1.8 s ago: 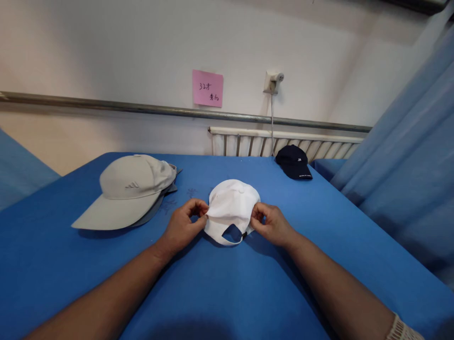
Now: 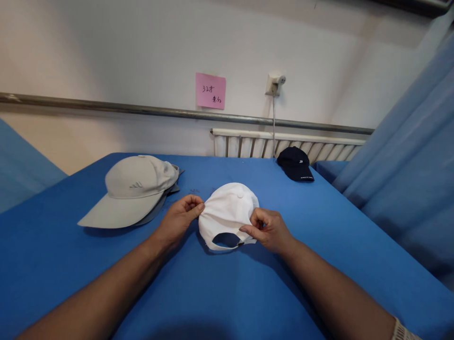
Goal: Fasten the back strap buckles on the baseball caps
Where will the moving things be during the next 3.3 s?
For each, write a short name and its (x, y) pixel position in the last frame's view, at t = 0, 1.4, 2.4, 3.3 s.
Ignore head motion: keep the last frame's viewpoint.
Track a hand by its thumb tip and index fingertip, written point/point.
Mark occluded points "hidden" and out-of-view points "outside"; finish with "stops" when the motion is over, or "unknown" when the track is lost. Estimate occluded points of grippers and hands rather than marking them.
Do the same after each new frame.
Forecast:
white baseball cap: (228, 215) (218, 225) (219, 230) (207, 228)
left hand: (208, 206)/(202, 207) (205, 222)/(199, 226) (220, 221)/(222, 217) (193, 210)/(192, 214)
right hand: (241, 227)/(256, 230) (250, 217)/(248, 209) (229, 236)/(220, 219) (243, 215)/(247, 203)

